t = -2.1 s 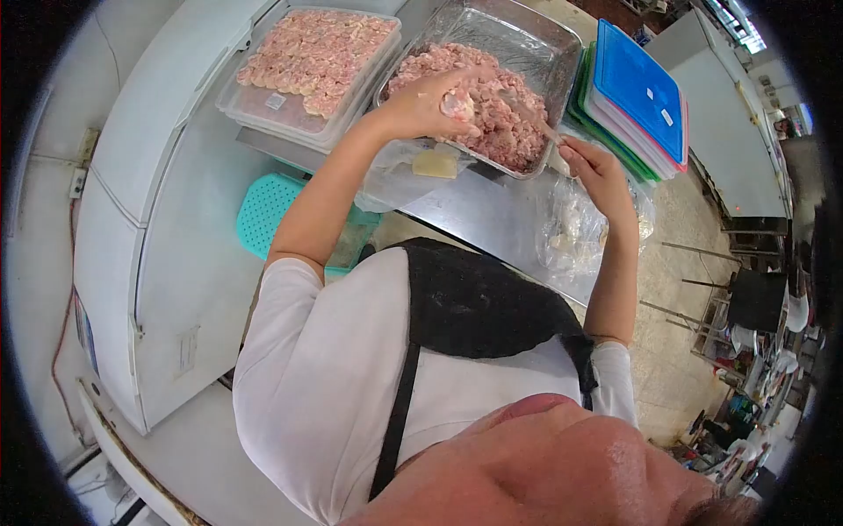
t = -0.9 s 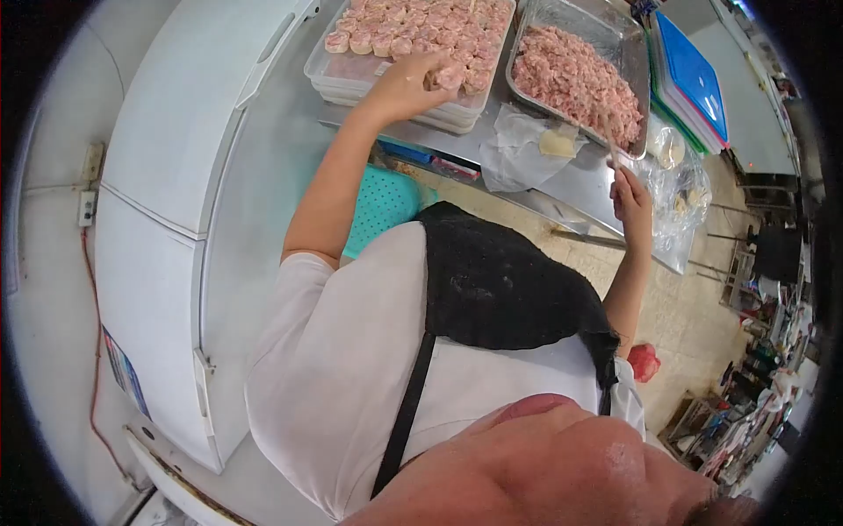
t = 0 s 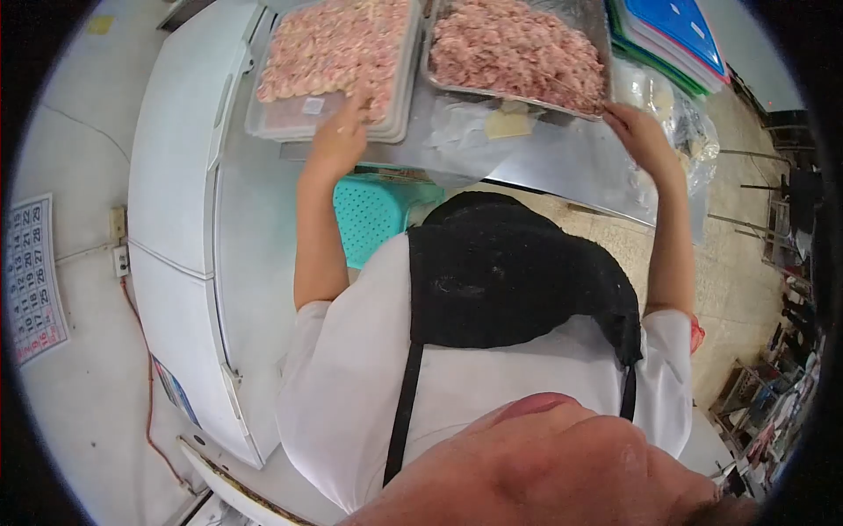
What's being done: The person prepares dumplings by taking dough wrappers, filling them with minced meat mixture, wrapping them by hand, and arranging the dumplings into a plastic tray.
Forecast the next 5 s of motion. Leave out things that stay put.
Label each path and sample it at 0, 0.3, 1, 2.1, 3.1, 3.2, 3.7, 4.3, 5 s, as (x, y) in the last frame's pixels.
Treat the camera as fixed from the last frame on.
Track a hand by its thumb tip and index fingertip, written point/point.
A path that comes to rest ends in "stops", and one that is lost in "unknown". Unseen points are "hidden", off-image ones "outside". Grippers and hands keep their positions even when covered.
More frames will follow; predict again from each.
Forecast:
metal spreader with wooden handle: (595, 100) (574, 73) hidden (489, 80) (541, 59) (557, 58) (581, 76) (608, 62) (512, 53)
dumpling wrapper / meat dumpling: (507, 124) (507, 124) (472, 114) (461, 122) (481, 43) (484, 35) (534, 66) (539, 61) (439, 69)
left hand: (363, 123)/(363, 89) (491, 125)/(493, 109) (462, 99)/(466, 94) (452, 107)/(465, 102) (446, 10)/(490, 9) (459, 10)/(489, 5) (570, 89)/(553, 58) (571, 81)/(556, 39) (470, 92)/(455, 56)
right hand: (606, 113)/(608, 104) (592, 72)/(599, 77) (593, 86)/(594, 88) (492, 80)/(501, 85) (582, 85)/(574, 67) (599, 78)/(590, 60) (617, 89)/(602, 76) (644, 88)/(632, 75) (557, 83)/(546, 65)

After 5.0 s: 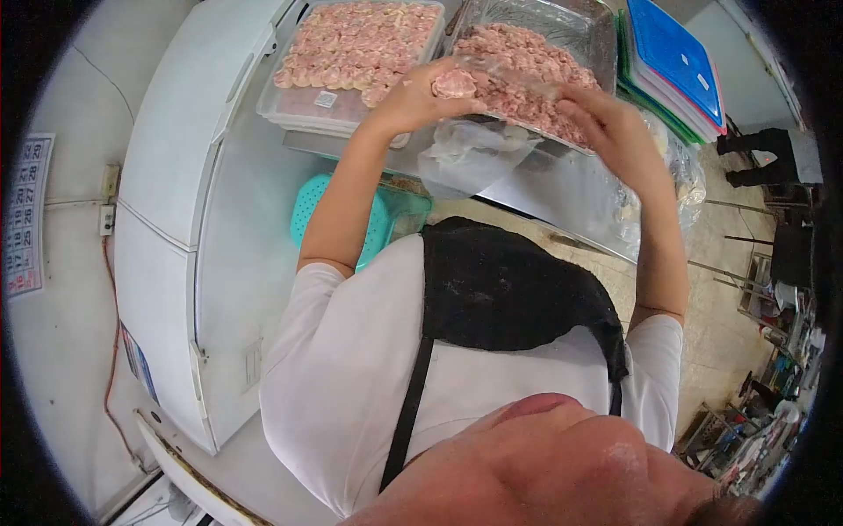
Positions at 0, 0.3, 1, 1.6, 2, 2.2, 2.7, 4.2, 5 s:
metal spreader with wooden handle: (524, 80) (515, 97) (555, 138) (582, 131) (605, 122) stops
dumpling wrapper / meat dumpling: (454, 84) (355, 78) (356, 93) stops
thin clear plastic sheet: (472, 158) (472, 158) (472, 158) (487, 160) (575, 171) (648, 156) (654, 193) hidden hidden
stack of round dough wrappers: hidden hidden hidden hidden (658, 139) (658, 139) (658, 139) (728, 197) (494, 159)
thin clear plastic sheet: hidden hidden hidden hidden hidden hidden hidden (727, 198) (492, 164)
left hand: (479, 110)/(472, 75) (364, 100)/(356, 74) (359, 99)/(352, 63) (485, 161)/(483, 141) (596, 158)/(605, 148) (639, 194)/(662, 179) (640, 205)/(650, 203) (486, 157)/(492, 149) (491, 184)/(495, 134)
right hand: (560, 112)/(553, 95) (526, 118)/(529, 102) (564, 142)/(563, 144) (597, 133)/(602, 137) (602, 139)/(580, 138) (678, 150)/(673, 142) (663, 179)/(663, 177) (742, 221)/(737, 202) (500, 178)/(517, 143)

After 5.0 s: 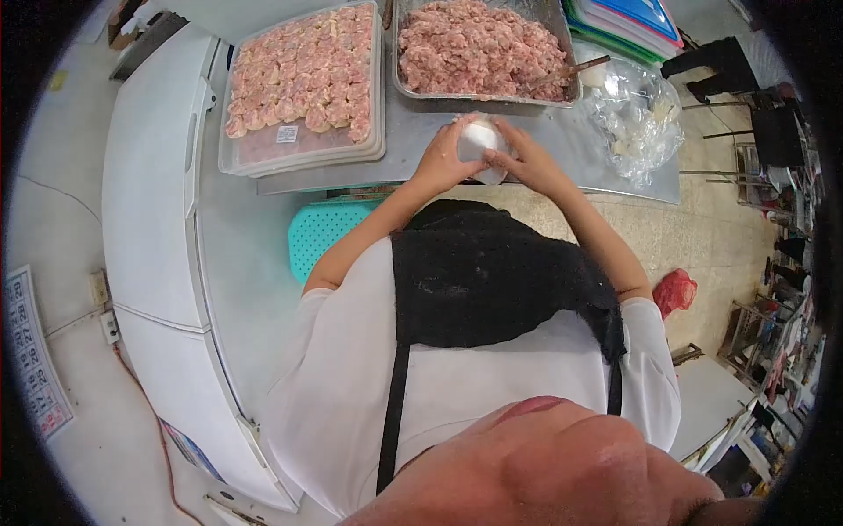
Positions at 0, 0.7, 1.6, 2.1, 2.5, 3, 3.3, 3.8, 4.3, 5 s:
stack of round dough wrappers: (481, 141) (501, 139) stops
thin clear plastic sheet: (482, 147) (504, 142) (501, 146) (487, 148) (501, 145) (507, 143) (502, 145) (505, 148) (496, 151) (496, 151)
left hand: (486, 167)/(474, 116) (484, 159)/(485, 147) (481, 163)/(476, 152) (474, 174)/(467, 167) (472, 160)/(471, 123) (464, 140)/(468, 114) (465, 138)/(482, 110) (473, 134)/(489, 104) (462, 184)/(456, 132) (490, 166)/(478, 112)
right hand: (493, 158)/(498, 118) (517, 146)/(516, 125) (529, 129)/(531, 121) (516, 142)/(516, 133) (538, 122)/(531, 125) (560, 129)/(562, 113) (526, 146)/(528, 113) (527, 118)/(512, 115) (537, 170)/(533, 127) (517, 162)/(516, 114)

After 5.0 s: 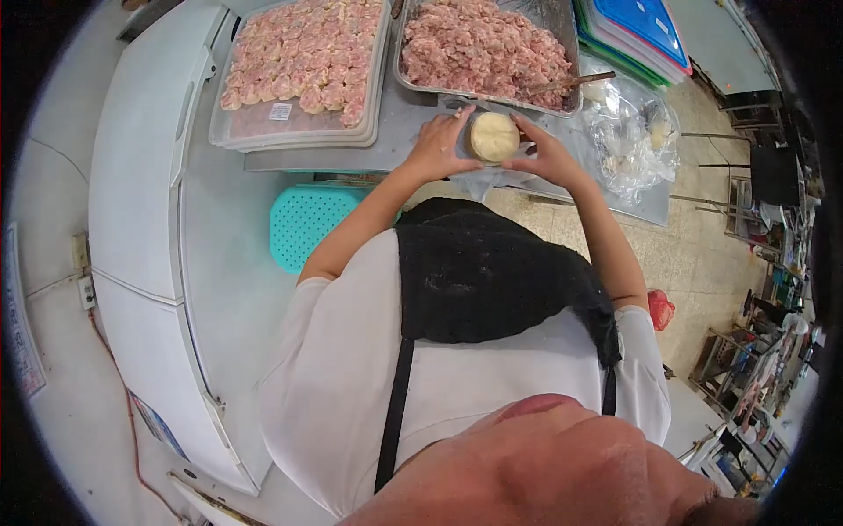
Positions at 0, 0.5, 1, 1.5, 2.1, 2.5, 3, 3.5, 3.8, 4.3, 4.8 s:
stack of round dough wrappers: (494, 137) (485, 138) (510, 96) (490, 110) (437, 138) (539, 106) (509, 97) (494, 104) (560, 104) (559, 152) (458, 100)
thin clear plastic sheet: (487, 151) (470, 151) (494, 161) stops
left hand: (479, 166)/(474, 111) (439, 157)/(437, 123) (494, 107)/(487, 81) (448, 46)/(522, 60) (427, 55)/(494, 63) (473, 148)/(460, 129) (481, 92)/(489, 80) (464, 56)/(516, 68) (504, 157)/(506, 123) (472, 128)/(478, 104) (424, 92)/(433, 67)
right hand: (507, 165)/(513, 117) (492, 161)/(492, 130) (537, 95)/(519, 87) (495, 107)/(492, 72) (453, 140)/(422, 121) (540, 94)/(535, 74) (515, 82)/(505, 67) (506, 97)/(498, 73) (560, 90)/(561, 73) (550, 131)/(551, 116) (502, 109)/(504, 91)

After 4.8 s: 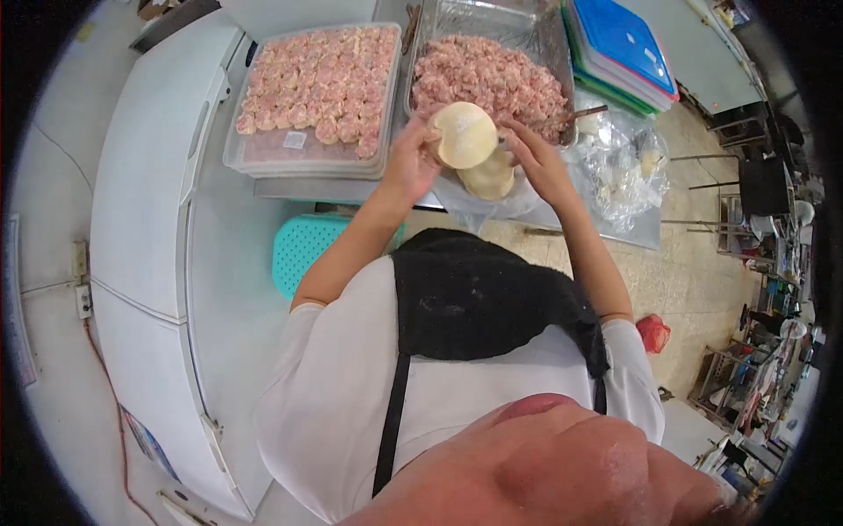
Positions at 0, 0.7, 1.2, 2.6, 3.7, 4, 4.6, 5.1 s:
metal spreader with wooden handle: (572, 116) (572, 116) (572, 116) (574, 116) (561, 125) (540, 123) (543, 140) (551, 130)
stack of round dough wrappers: (466, 137) (489, 133) (449, 187) (492, 172) stops
dumpling wrapper / meat dumpling: hidden hidden hidden (492, 162) (479, 122) (452, 103) (490, 134) (501, 151)
left hand: (437, 129)/(445, 105) (445, 73)/(518, 84) (436, 79)/(512, 90) (489, 171)/(478, 142) (458, 109)/(468, 102) (435, 94)/(441, 83) (484, 122)/(494, 126) (509, 133)/(513, 128)
right hand: (506, 145)/(508, 128) (503, 128)/(499, 98) (468, 169)/(453, 153) (585, 122)/(591, 110) (573, 126)/(576, 127) (539, 137)/(547, 136) (555, 134)/(553, 145) (556, 129)/(548, 145)

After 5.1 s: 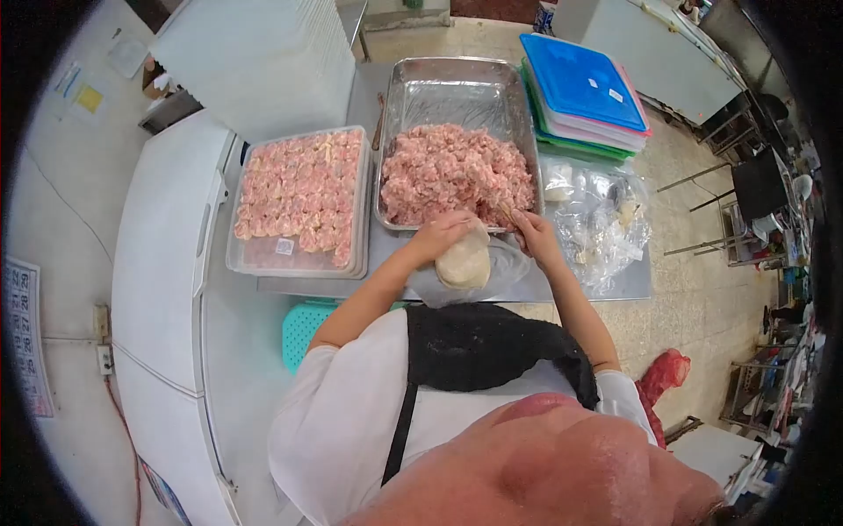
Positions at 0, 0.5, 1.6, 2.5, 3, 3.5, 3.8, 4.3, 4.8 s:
metal spreader with wooden handle: (511, 214) (515, 175) (532, 193) (553, 209) (457, 229) (442, 206) (503, 235) (473, 247) (492, 219)
dumpling wrapper / meat dumpling: (464, 245) (476, 171) (455, 175) (491, 196) (402, 213) (260, 225) (263, 238) (315, 256) (321, 258)
left hand: (468, 227)/(474, 219) (437, 146)/(466, 137) (478, 196)/(473, 149) (520, 214)/(497, 175) (428, 232)/(423, 191) (266, 238)/(252, 213) (272, 249)/(259, 217) (317, 262)/(312, 225) (305, 259)/(308, 250)
right hand: (515, 211)/(511, 228) (518, 194)/(512, 180) (542, 212)/(528, 195) (564, 216)/(551, 205) (502, 232)/(497, 212) (480, 233)/(477, 223) (522, 267)/(517, 259) (496, 279)/(493, 269) (521, 244)/(520, 239)

